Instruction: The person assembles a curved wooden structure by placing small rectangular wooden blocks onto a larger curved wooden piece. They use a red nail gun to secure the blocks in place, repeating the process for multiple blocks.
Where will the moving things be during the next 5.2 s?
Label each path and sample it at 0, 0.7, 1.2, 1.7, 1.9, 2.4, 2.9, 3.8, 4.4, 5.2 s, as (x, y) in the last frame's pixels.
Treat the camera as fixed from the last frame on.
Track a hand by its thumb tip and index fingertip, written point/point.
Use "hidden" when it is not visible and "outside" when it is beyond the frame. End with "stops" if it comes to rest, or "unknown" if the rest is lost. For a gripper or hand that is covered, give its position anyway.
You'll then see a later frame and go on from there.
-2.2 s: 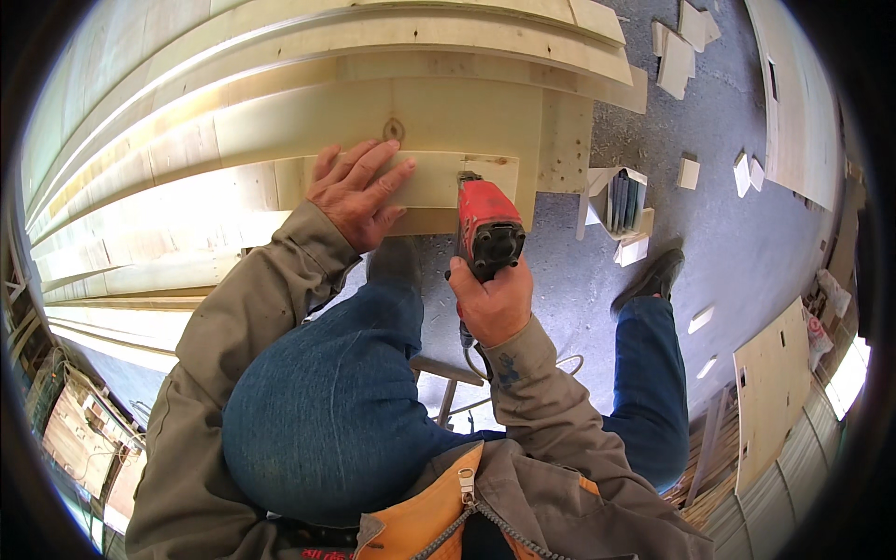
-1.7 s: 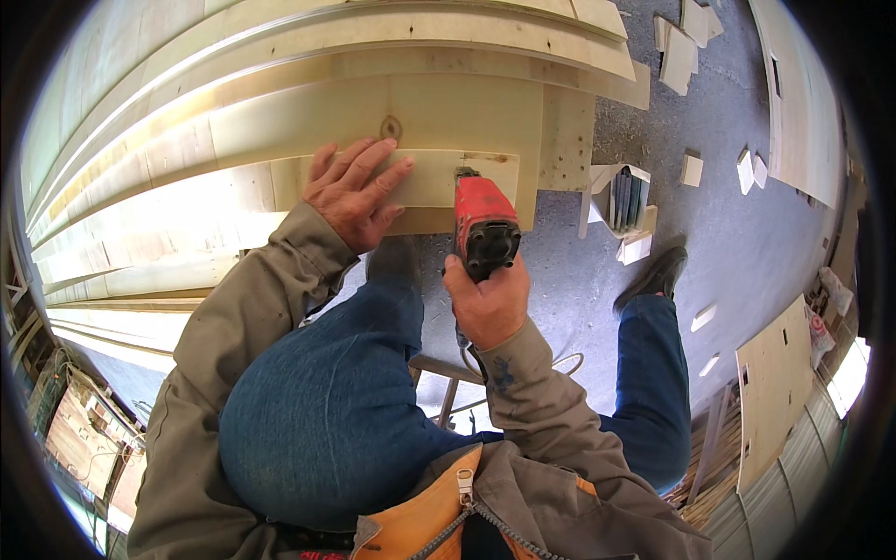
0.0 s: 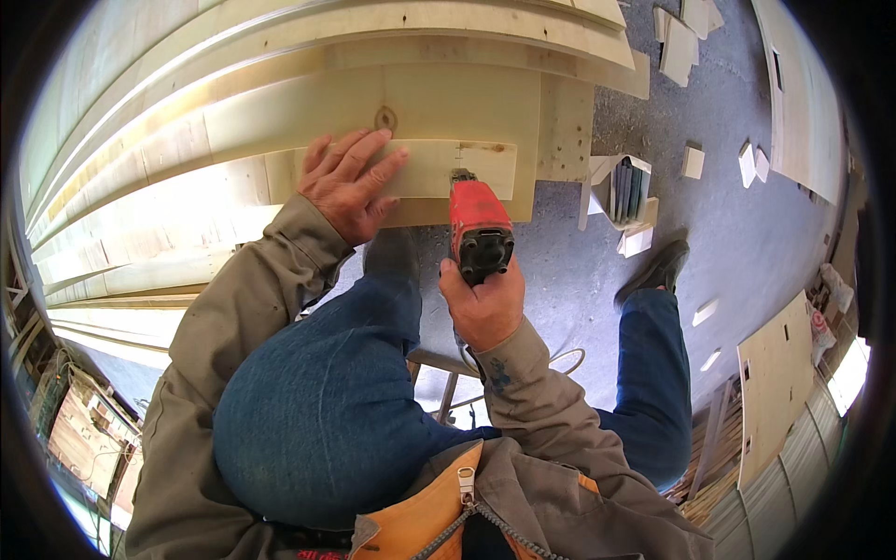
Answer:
red nail gun: (480, 227) (480, 232) (476, 239) (471, 239) (472, 238) (474, 244) (474, 249) (471, 251) (473, 264) (552, 304)
right hand: (445, 271)/(457, 237) (447, 275)/(456, 241) (446, 281)/(458, 250) (439, 282)/(451, 247) (439, 284)/(448, 249) (438, 288)/(450, 255) (440, 292)/(452, 260) (439, 295)/(451, 260) (441, 307)/(455, 275) (546, 306)/(544, 293)

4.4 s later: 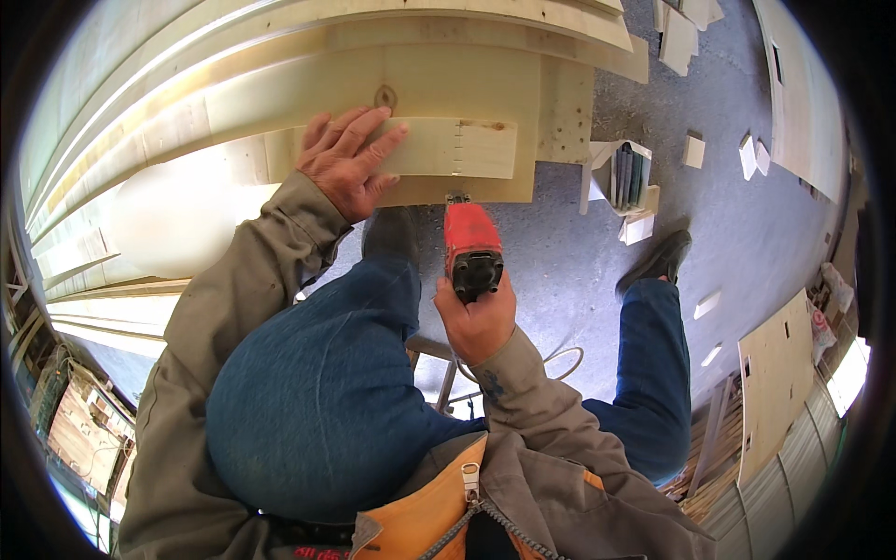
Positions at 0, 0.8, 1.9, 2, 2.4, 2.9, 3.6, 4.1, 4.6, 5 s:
red nail gun: (473, 246) (553, 291) (562, 273) (567, 276) (568, 299) (568, 299) (568, 299) (568, 299) (568, 299) hidden
long plywood strip with stapled end block: (263, 160) (259, 160) (225, 174) (224, 178) (219, 209) (218, 206) (143, 261) (94, 378) (94, 417) (91, 404)
left hand: (385, 178)/(401, 129) (383, 168)/(402, 123) (378, 161)/(378, 100) (383, 165)/(383, 103) (380, 173)/(375, 156) (385, 178)/(381, 158) (389, 213)/(382, 197) (334, 481)/(286, 491) (103, 403)/(110, 345) (113, 373)/(111, 344)
right hand: (440, 288)/(454, 256) (547, 292)/(545, 280) (585, 270)/(599, 259) (588, 269)/(603, 256) (578, 264)/(595, 244) (567, 257)/(584, 232) (582, 320)/(665, 273) (566, 452)/(567, 483) (569, 550)/outside (518, 531)/outside

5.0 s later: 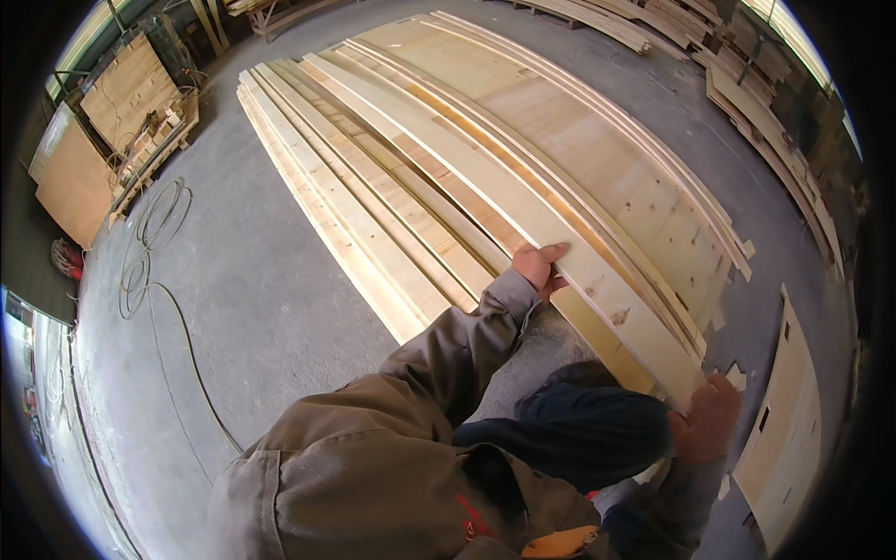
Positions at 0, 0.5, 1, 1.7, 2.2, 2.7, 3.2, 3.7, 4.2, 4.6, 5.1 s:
long plywood strip with stapled end block: (504, 196) (507, 192) (457, 186) (421, 179) (404, 204) (441, 240) (413, 242) (415, 245) (435, 248) (437, 253) (431, 244)
left hand: (562, 243)/(569, 243) (552, 240)/(562, 243) (505, 224)/(515, 226) (461, 213)/(473, 211) (423, 230)/(441, 235) (471, 287)/(476, 293) (438, 284)/(441, 288) (457, 303)/(456, 277) (483, 350)/(498, 317) (480, 349)/(497, 316) (483, 354)/(505, 324)
right hand: (678, 416)/(698, 401) (661, 420)/(695, 372) (636, 404)/(663, 354) (601, 381)/(625, 332) (536, 363)/(554, 323) (542, 339)/(571, 296) (568, 349)/(591, 325) (571, 345)/(593, 323) (579, 352)/(601, 332) stops

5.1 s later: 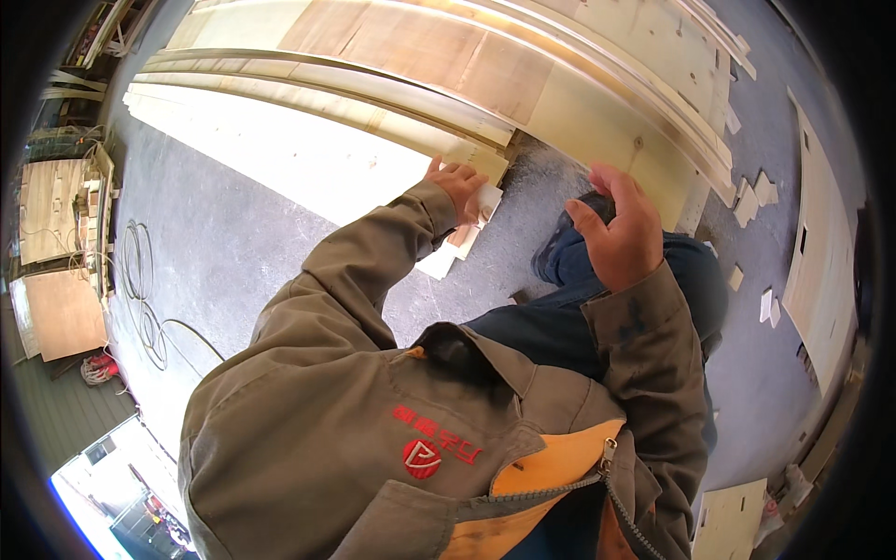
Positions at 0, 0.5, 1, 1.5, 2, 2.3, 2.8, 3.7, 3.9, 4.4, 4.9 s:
long plywood strip with stapled end block: (329, 140) (329, 139) (328, 137) (331, 137) (330, 136) (334, 139) (399, 15) stops
long plywood strip with jointed end: (563, 31) (563, 31) (563, 31) (563, 31) (563, 31) (563, 31) (563, 31) (618, 37) (605, 41) (652, 46) (554, 48)
left hand: (471, 222)/(484, 179) (474, 221)/(486, 180) (477, 217)/(487, 179) (476, 213)/(484, 177) (472, 215)/(481, 180) (473, 213)/(480, 180) (499, 207)/(507, 175) (621, 72)/(635, 55) (606, 71)/(618, 57) (594, 78)/(610, 73) (588, 137)/(608, 127)
right hand: (575, 205)/(594, 169) (573, 204)/(592, 169) (570, 204)/(589, 168) (563, 207)/(579, 172) (562, 207)/(580, 171) (613, 215)/(642, 176) (711, 326)/(730, 312) (690, 280)/(697, 275) (690, 270)/(696, 265) (719, 237)/(720, 234) (693, 262)/(687, 263)

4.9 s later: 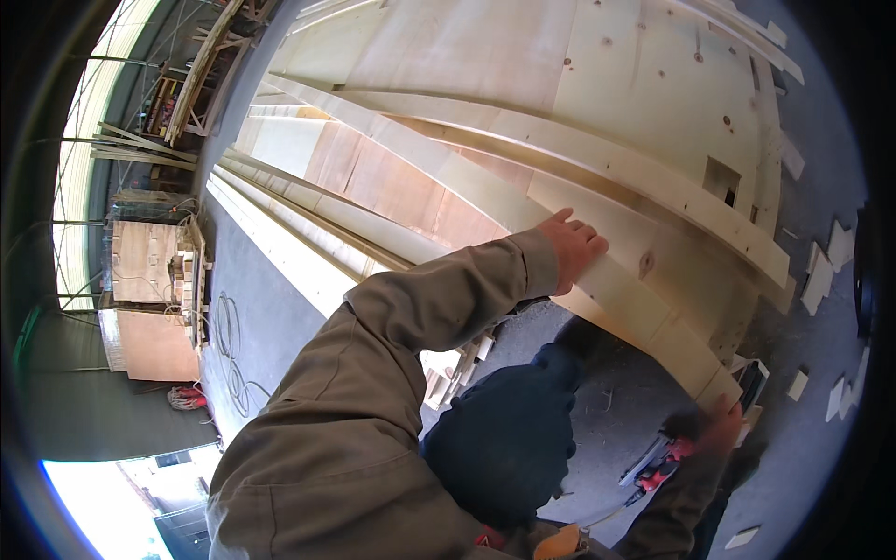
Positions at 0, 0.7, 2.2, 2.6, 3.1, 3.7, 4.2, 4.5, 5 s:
long plywood strip with jointed end: (476, 186) (429, 211) (490, 235) (514, 243) (509, 247) (508, 250) (483, 242) (504, 251) (563, 280)
left hand: (570, 268)/(597, 248) (525, 264)/(548, 244) (444, 226)/(465, 199) (440, 230)/(462, 198) (437, 235)/(459, 202) (446, 238)/(464, 203) (442, 234)/(463, 202) (476, 255)/(500, 209) (595, 321)/(629, 281)
right hand: (725, 393)/(723, 388) (699, 379)/(696, 374) (652, 343)/(662, 339) (649, 297)/(647, 291) (641, 301)/(635, 303) (612, 332)/(607, 345) (595, 378)/(598, 376) (614, 429)/(621, 422) (710, 434)/(742, 436)

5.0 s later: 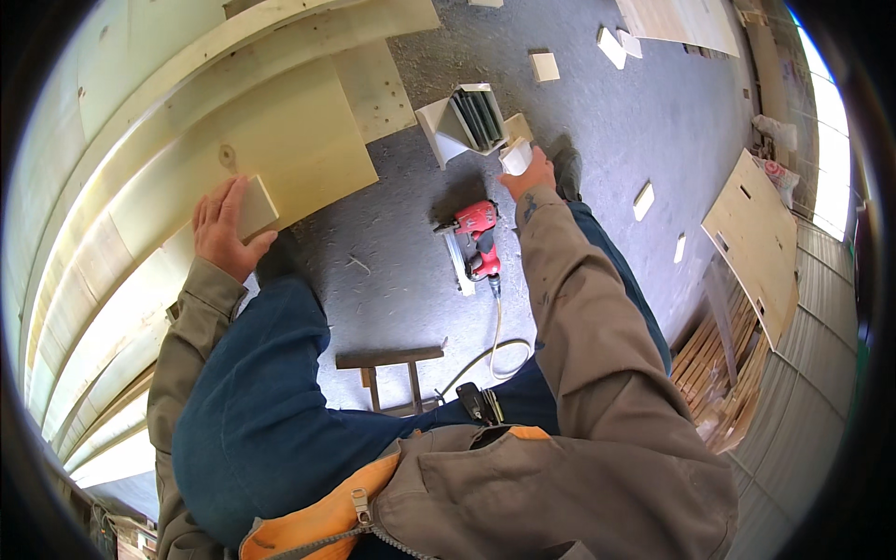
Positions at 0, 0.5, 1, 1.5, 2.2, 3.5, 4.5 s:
long plywood strip with jointed end: (171, 269) (172, 271) (169, 270) (132, 296) (132, 296) (136, 290) (141, 292)
small rectangular wooden block: (517, 157) (519, 156) (476, 168) (343, 180) (305, 211) (274, 193) (266, 197)
left hand: (263, 234)/(244, 177) (259, 235)/(241, 181) (268, 231)/(247, 176) (316, 241)/(303, 190) (323, 252)/(323, 250) (260, 224)/(234, 174) (287, 218)/(266, 167)
right hand: (499, 177)/(535, 148) (507, 173)/(530, 154) (508, 156)/(458, 149) (405, 159)/(366, 160) (337, 221)/(347, 177) (328, 201)/(300, 156) (320, 201)/(294, 150)

